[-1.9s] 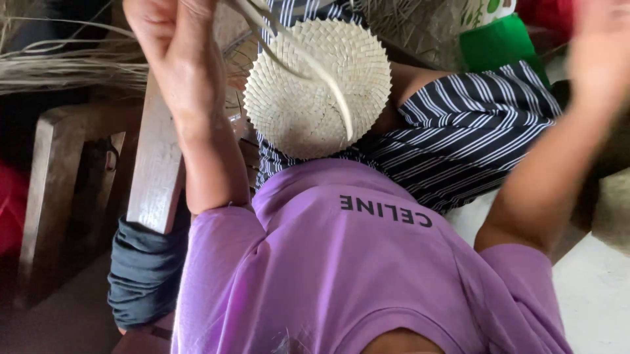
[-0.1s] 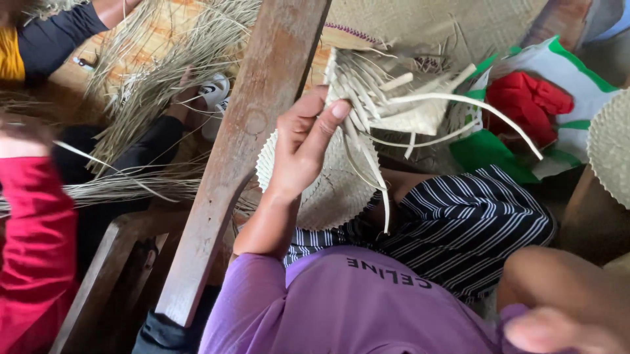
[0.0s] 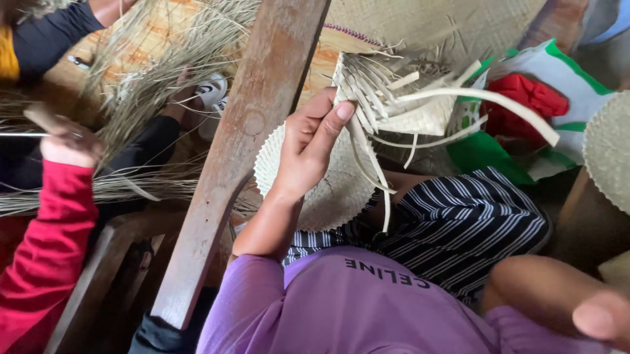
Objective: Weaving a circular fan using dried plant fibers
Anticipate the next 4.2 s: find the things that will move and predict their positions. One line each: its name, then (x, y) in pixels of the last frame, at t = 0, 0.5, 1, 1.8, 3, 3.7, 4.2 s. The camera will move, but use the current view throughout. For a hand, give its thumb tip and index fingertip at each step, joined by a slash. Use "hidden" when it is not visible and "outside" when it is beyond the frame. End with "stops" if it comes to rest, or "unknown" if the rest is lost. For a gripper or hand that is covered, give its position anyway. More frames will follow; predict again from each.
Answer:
partly woven fiber piece with loose strips: (376, 93) (394, 107) (388, 120) (380, 133) (369, 126) (361, 132) (360, 128)
left hand: (346, 107)/(359, 112) (384, 130)/(389, 138) (400, 145)/(392, 150) (368, 124)/(381, 133) (370, 154)/(374, 149) (362, 160)/(362, 151) (352, 152)/(356, 149)
right hand: (544, 131)/(552, 112) (418, 135)/(431, 116) (405, 128)/(410, 126) (398, 125)/(405, 131) (386, 131)/(398, 138) (379, 134)/(396, 144) (385, 132)/(392, 109)

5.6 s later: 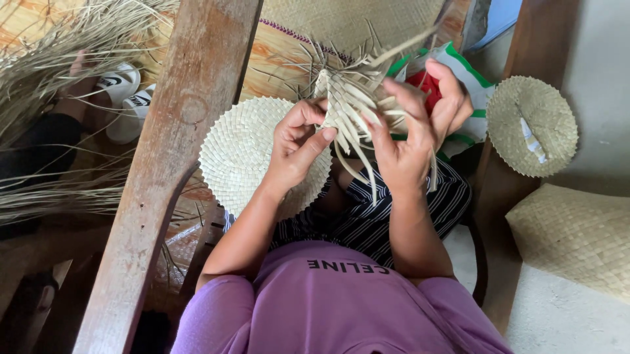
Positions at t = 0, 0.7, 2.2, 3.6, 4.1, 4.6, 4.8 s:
partly woven fiber piece with loose strips: (349, 100) (343, 104) (275, 109) (290, 119) (288, 123) (282, 119) (282, 114)
left hand: (333, 131)/(329, 131) (337, 137)/(336, 134) (278, 129)/(275, 132) (292, 121)/(271, 142) (288, 132)/(276, 145) (292, 141)/(277, 157) (290, 141)/(280, 150)
right hand: (372, 116)/(387, 84) (375, 112)/(377, 104) (289, 114)/(302, 104) (297, 114)/(309, 118) (297, 117)/(303, 119) (303, 117)/(307, 122) (301, 121)/(301, 106)

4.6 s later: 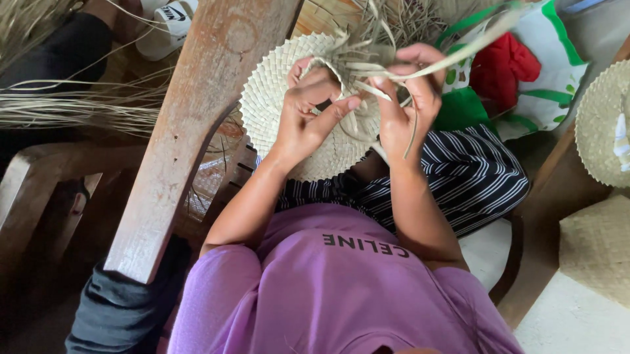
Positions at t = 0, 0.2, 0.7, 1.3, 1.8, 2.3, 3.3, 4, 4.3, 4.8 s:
partly woven fiber piece with loose strips: (354, 71) (356, 65) (359, 63) (356, 68) (361, 74) (367, 58) (361, 61) (358, 68) (366, 62) (362, 65)
left hand: (360, 101)/(337, 117) (358, 100)/(341, 109) (361, 96)/(347, 100) (370, 93)/(353, 110) (362, 104)/(350, 116) (360, 86)/(360, 79) (365, 95)/(367, 89) (364, 94)/(368, 92) (371, 92)/(373, 87) (366, 90)/(355, 101)
right hand: (380, 73)/(383, 80) (379, 78)/(379, 57) (362, 79)/(372, 74) (378, 77)/(385, 84) (394, 67)/(399, 80) (384, 79)/(389, 72) (372, 83)/(382, 84) (381, 75)/(390, 74) (390, 74)/(397, 77) (382, 77)/(385, 75)

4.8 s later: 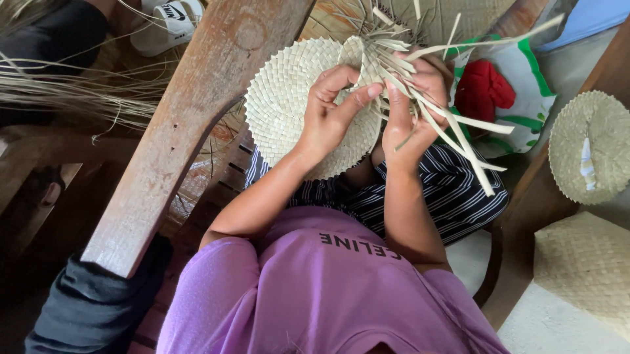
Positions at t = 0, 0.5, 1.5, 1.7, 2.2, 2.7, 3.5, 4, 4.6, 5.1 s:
left hand: (378, 88)/(366, 98) (378, 90)/(369, 96) (381, 92)/(375, 101) (380, 94)/(375, 87) (379, 83)/(367, 89) (382, 74)/(368, 72) (381, 53)/(360, 79) (375, 63)/(369, 88) (377, 83)/(376, 87) (378, 66)/(356, 91)
right hand: (394, 76)/(397, 75) (392, 75)/(405, 67) (398, 77)/(407, 84) (405, 75)/(409, 76) (400, 69)/(405, 72) (394, 66)/(405, 66) (408, 60)/(412, 71) (405, 60)/(404, 72) (398, 70)/(414, 35) (393, 70)/(401, 68)

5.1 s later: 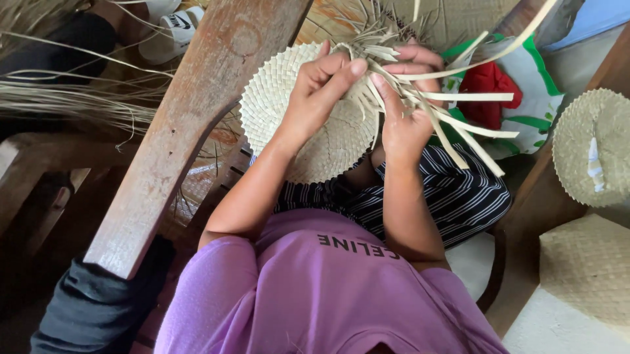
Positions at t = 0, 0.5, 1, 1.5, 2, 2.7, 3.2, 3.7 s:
partly woven fiber piece with loose strips: (366, 67) (363, 73) (359, 80) (365, 72) (331, 57) (338, 59) (331, 70) (329, 71)
left hand: (362, 69)/(343, 94) (361, 69)/(336, 88) (367, 95)/(348, 103) (371, 98)/(364, 101) (337, 86)/(338, 81) (343, 91)/(340, 88) (336, 96)/(338, 81) (335, 94)/(339, 88)
right hand: (377, 72)/(386, 70) (375, 72)/(381, 75) (377, 82)/(386, 77) (383, 86)/(392, 84) (353, 84)/(359, 83) (361, 72)/(369, 54) (341, 83)/(352, 84) (344, 83)/(356, 84)

